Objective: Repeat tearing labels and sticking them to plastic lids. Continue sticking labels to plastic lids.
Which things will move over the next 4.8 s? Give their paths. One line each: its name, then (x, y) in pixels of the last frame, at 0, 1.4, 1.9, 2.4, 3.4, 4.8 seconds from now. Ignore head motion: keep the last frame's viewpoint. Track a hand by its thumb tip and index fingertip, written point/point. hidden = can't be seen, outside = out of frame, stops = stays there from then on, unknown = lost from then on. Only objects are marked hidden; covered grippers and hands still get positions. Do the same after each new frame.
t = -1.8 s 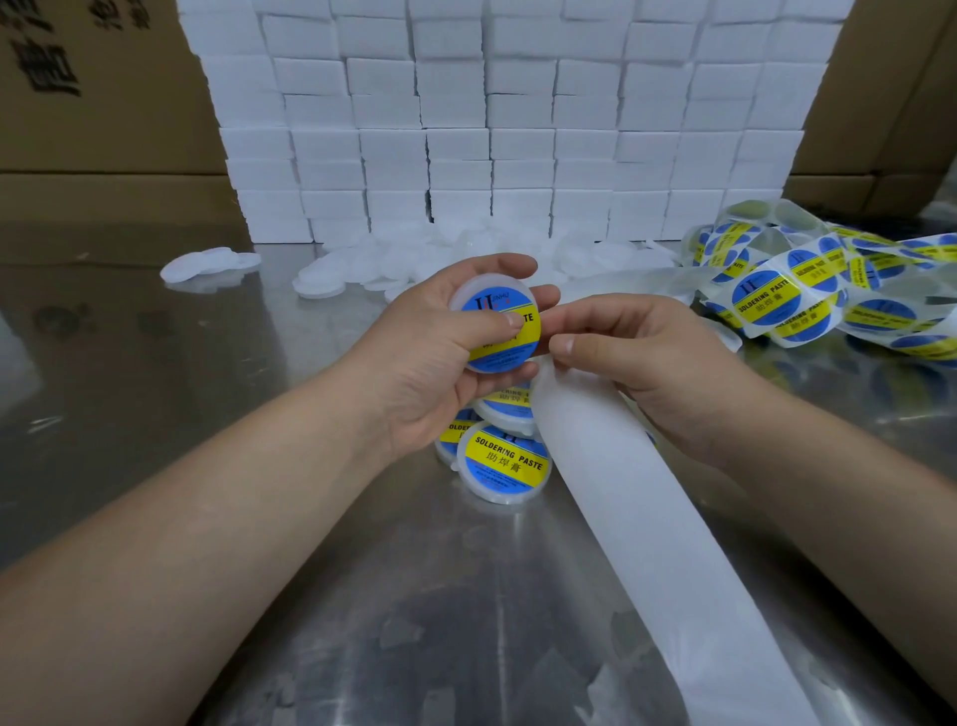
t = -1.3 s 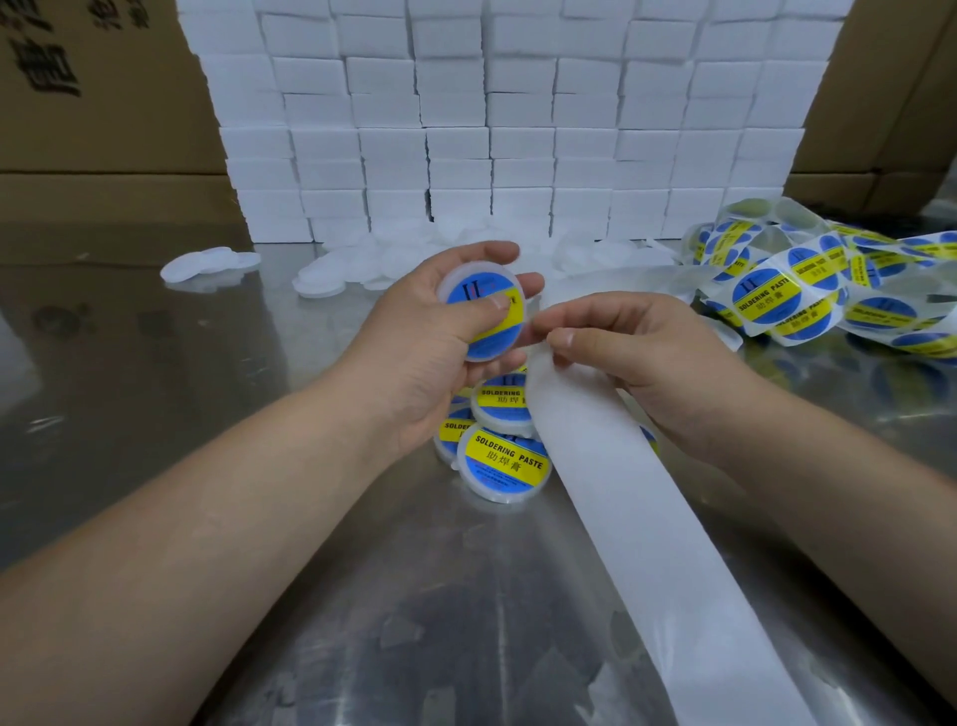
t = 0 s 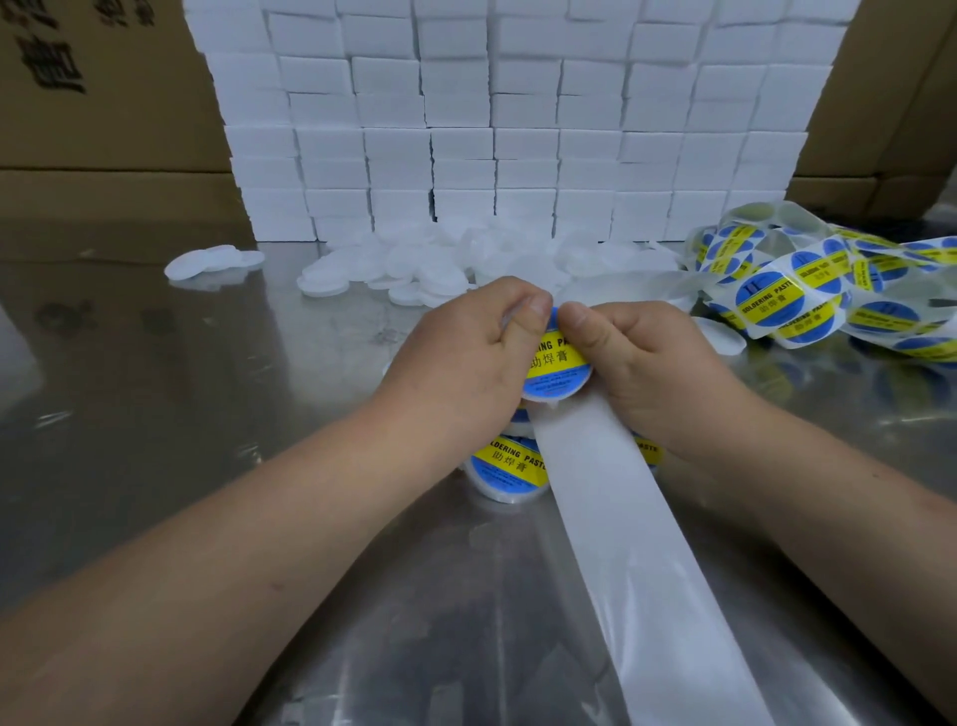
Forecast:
white label backing strip: (621, 524) (593, 453) (635, 476) (630, 495) (635, 487) (635, 496)
round plastic lid with label: (550, 359) (527, 438) stops
round blue and yellow label: hidden hidden hidden (561, 343) (572, 337) (577, 325)
left hand: (546, 286)/(557, 329) (536, 310)/(563, 266) (531, 393)/(601, 390) (474, 303)/(510, 294) (434, 289)/(440, 284) (446, 212)/(446, 208)
right hand: (559, 298)/(532, 360) (653, 244)/(638, 279) (617, 290)/(616, 304) (585, 344)/(556, 334) (581, 338)/(553, 272) (580, 328)/(552, 285)

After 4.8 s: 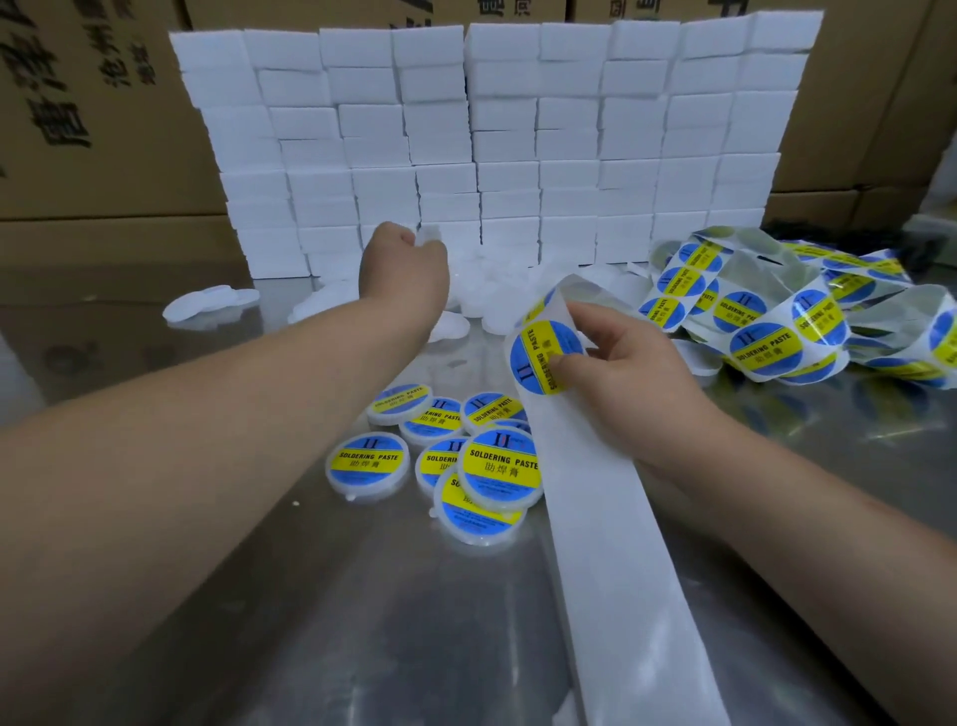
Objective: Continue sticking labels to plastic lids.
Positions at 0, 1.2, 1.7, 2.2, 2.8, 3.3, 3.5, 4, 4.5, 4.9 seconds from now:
white label backing strip: (606, 524) (580, 531) (582, 519) (580, 500) (592, 506) (603, 507) (607, 507) (601, 509) (589, 519) (576, 521)
round white plastic lid: (428, 240) (477, 368) (438, 338) (393, 319) (409, 322) (423, 324) (427, 323) (401, 343) (441, 329) (458, 341)
round blue and yellow label: (544, 358) (516, 342) (496, 319) (458, 298) (490, 308) (532, 332) (522, 325) (514, 328) (492, 346) (478, 348)
left hand: (423, 251)/(421, 249) (531, 359)/(511, 325) (469, 310)/(473, 319) (431, 277)/(428, 313) (459, 290)/(439, 310) (505, 327)/(459, 298) (500, 335)/(458, 298) (384, 300)/(420, 305) (428, 304)/(439, 278) (443, 304)/(470, 285)
right hand: (550, 359)/(517, 321) (528, 369)/(511, 383) (537, 379)/(503, 339) (580, 341)/(548, 258) (580, 357)/(530, 363) (555, 303)/(547, 353) (554, 322)/(545, 342) (541, 331)/(541, 350) (522, 356)/(519, 366) (509, 375)/(498, 373)

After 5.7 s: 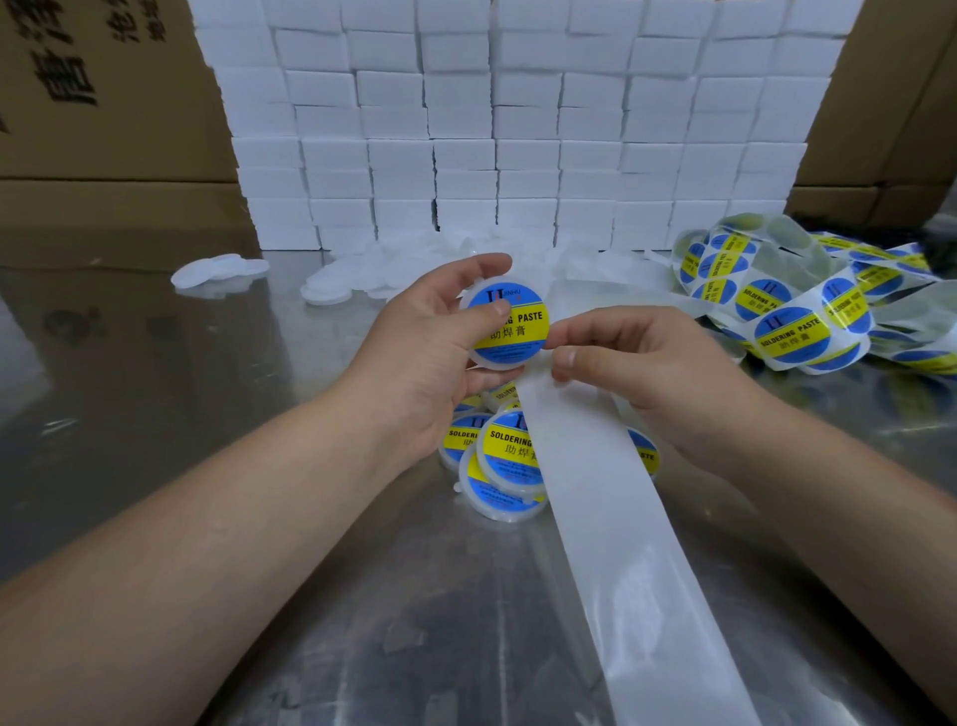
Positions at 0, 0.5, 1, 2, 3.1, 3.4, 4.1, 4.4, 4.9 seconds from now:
white label backing strip: (604, 501) (603, 502) (602, 503) (611, 520) (621, 495) (616, 495) (577, 496) (566, 497) (571, 483)
round white plastic lid: (502, 322) (502, 322) (501, 323) (535, 342) (483, 318) (478, 368) (486, 397) stops
round blue and yellow label: (507, 323) (507, 323) (504, 326) (535, 342) (483, 318) (478, 368) (486, 396) stops
left hand: (513, 301)/(519, 257) (510, 304)/(519, 257) (509, 302)/(519, 259) (542, 306)/(557, 284) (477, 279)/(501, 283) (467, 340)/(462, 360) (517, 295)/(514, 256) (516, 287)/(537, 268) (526, 282)/(544, 262)
right hand: (536, 354)/(531, 352) (535, 356)/(525, 351) (534, 357)/(521, 350) (536, 345)/(561, 371) (568, 303)/(557, 349) (564, 320)/(553, 328) (569, 346)/(540, 321) (575, 354)/(538, 347) (576, 347)/(537, 352)

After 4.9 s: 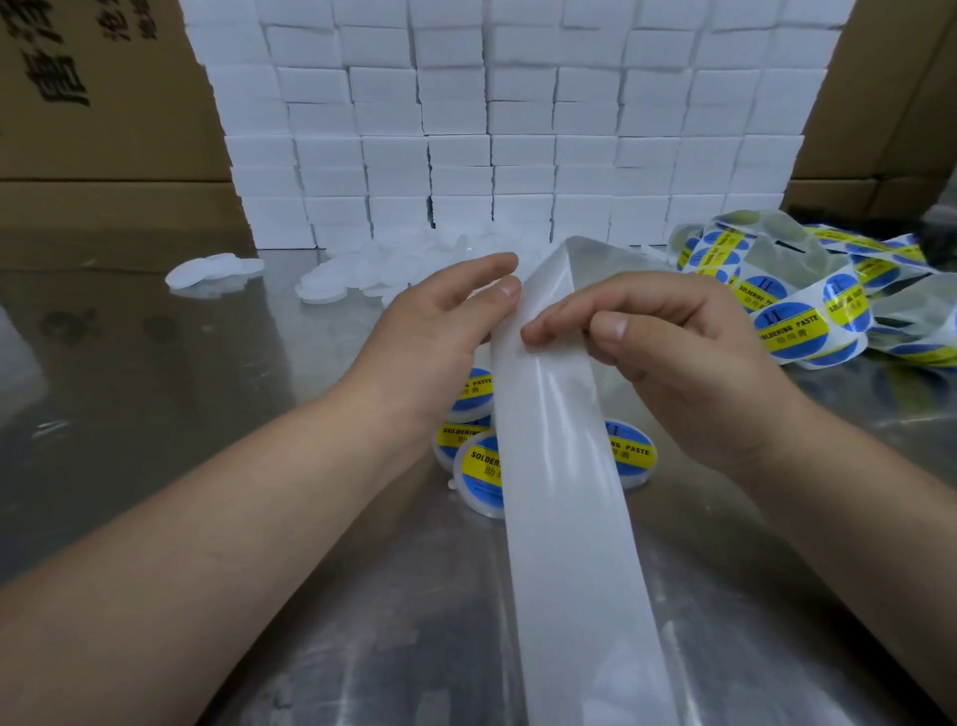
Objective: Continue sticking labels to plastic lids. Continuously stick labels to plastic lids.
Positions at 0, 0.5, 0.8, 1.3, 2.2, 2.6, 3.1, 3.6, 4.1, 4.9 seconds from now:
white label backing strip: (565, 479) (569, 471) (591, 481) (664, 483) (618, 476) (606, 468) (602, 478) (612, 492) (610, 505) (581, 505)
round plastic lid with label: (535, 525) (535, 525) (535, 525) (562, 536) (540, 452) stops
round white plastic lid: hidden hidden hidden hidden hidden (475, 303) (476, 272) (507, 318) (507, 339) (539, 386)
round blue and yellow label: hidden hidden (593, 290) (647, 262) (601, 277) (592, 275) (589, 276) (569, 290) (558, 316) (591, 359)
left hand: (519, 277)/(537, 257) (529, 277)/(554, 262) (572, 366)/(592, 320) (610, 471)/(622, 397) (483, 288)/(498, 252) (450, 313)/(452, 311) (472, 228)/(470, 230) (540, 310)/(547, 270) (553, 329)/(531, 308) (566, 376)/(568, 369)
right hand: (568, 342)/(528, 348) (621, 235)/(572, 302) (588, 270)/(590, 303) (652, 282)/(658, 285) (610, 342)/(581, 316) (597, 349)/(562, 299) (590, 349)/(559, 300) (589, 335)/(603, 348) (581, 346)/(557, 349) (583, 286)/(586, 323)

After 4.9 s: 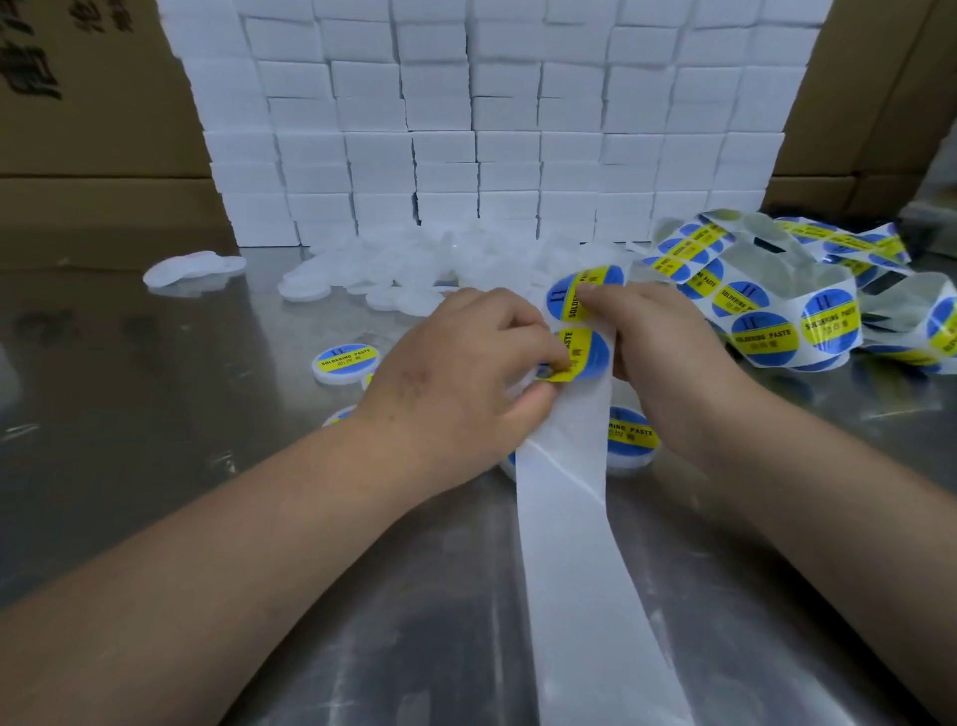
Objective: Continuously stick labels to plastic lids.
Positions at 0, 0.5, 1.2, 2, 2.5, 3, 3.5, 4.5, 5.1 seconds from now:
white label backing strip: (565, 501) (540, 496) (622, 504) (611, 502) (596, 502) (583, 512) stops
round white plastic lid: (522, 383) (476, 337) (447, 310) (454, 308) (461, 313) (490, 337) (497, 340) stops
round blue and yellow label: (574, 355) (525, 300) (511, 277) (529, 298) (512, 325) (496, 342) (503, 346) stops
left hand: (548, 373)/(551, 366) (503, 300)/(485, 350) (489, 274)/(485, 301) (490, 299)/(475, 268) (449, 248)/(480, 231) (484, 265)/(533, 273) (531, 321)/(538, 275) (533, 329)/(545, 278) (533, 332)/(545, 281)
right hand: (566, 283)/(569, 319) (561, 289)/(546, 309) (602, 309)/(552, 294) (560, 297)/(553, 312) (542, 313)/(540, 331) (516, 334)/(521, 351) (511, 329)/(526, 353) stops

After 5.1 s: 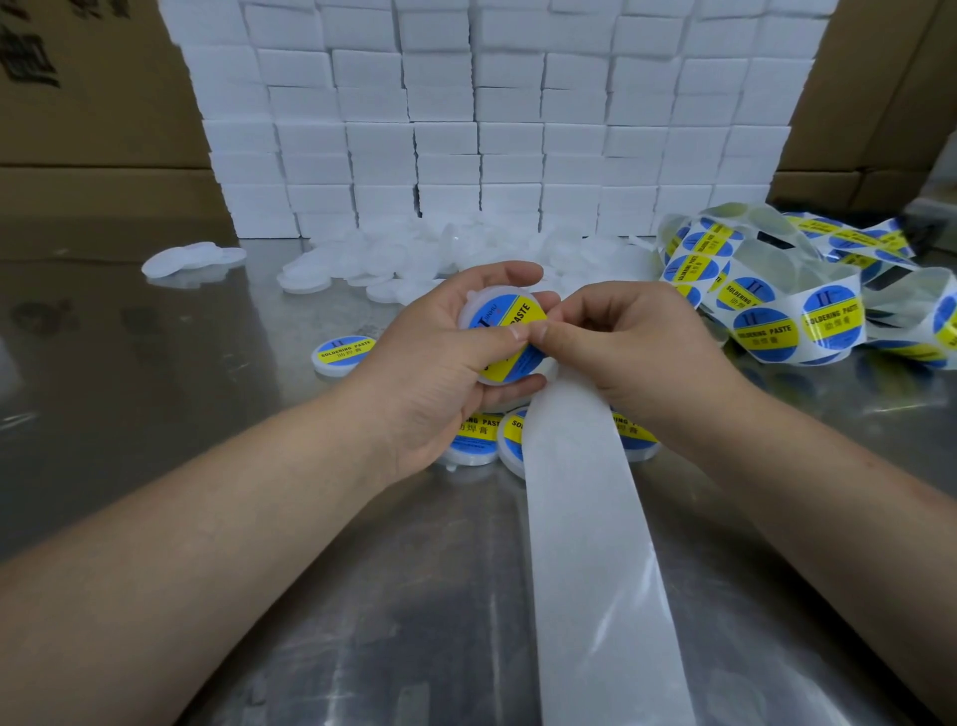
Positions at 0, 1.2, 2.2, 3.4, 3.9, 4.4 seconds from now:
white label backing strip: (586, 509) (590, 513) (580, 512) (568, 486) (551, 486) (606, 482)
round white plastic lid: (501, 332) (500, 327) (519, 323) hidden hidden hidden
left hand: (535, 323)/(548, 271) (500, 326)/(510, 259) (521, 286)/(537, 264) (558, 342)/(549, 256) (541, 334)/(554, 283) (469, 293)/(496, 283)
right hand: (514, 316)/(534, 342) (514, 310)/(554, 344) (527, 292)/(553, 352) (546, 284)/(598, 190) (609, 215)/(569, 277) (584, 312)/(542, 265)

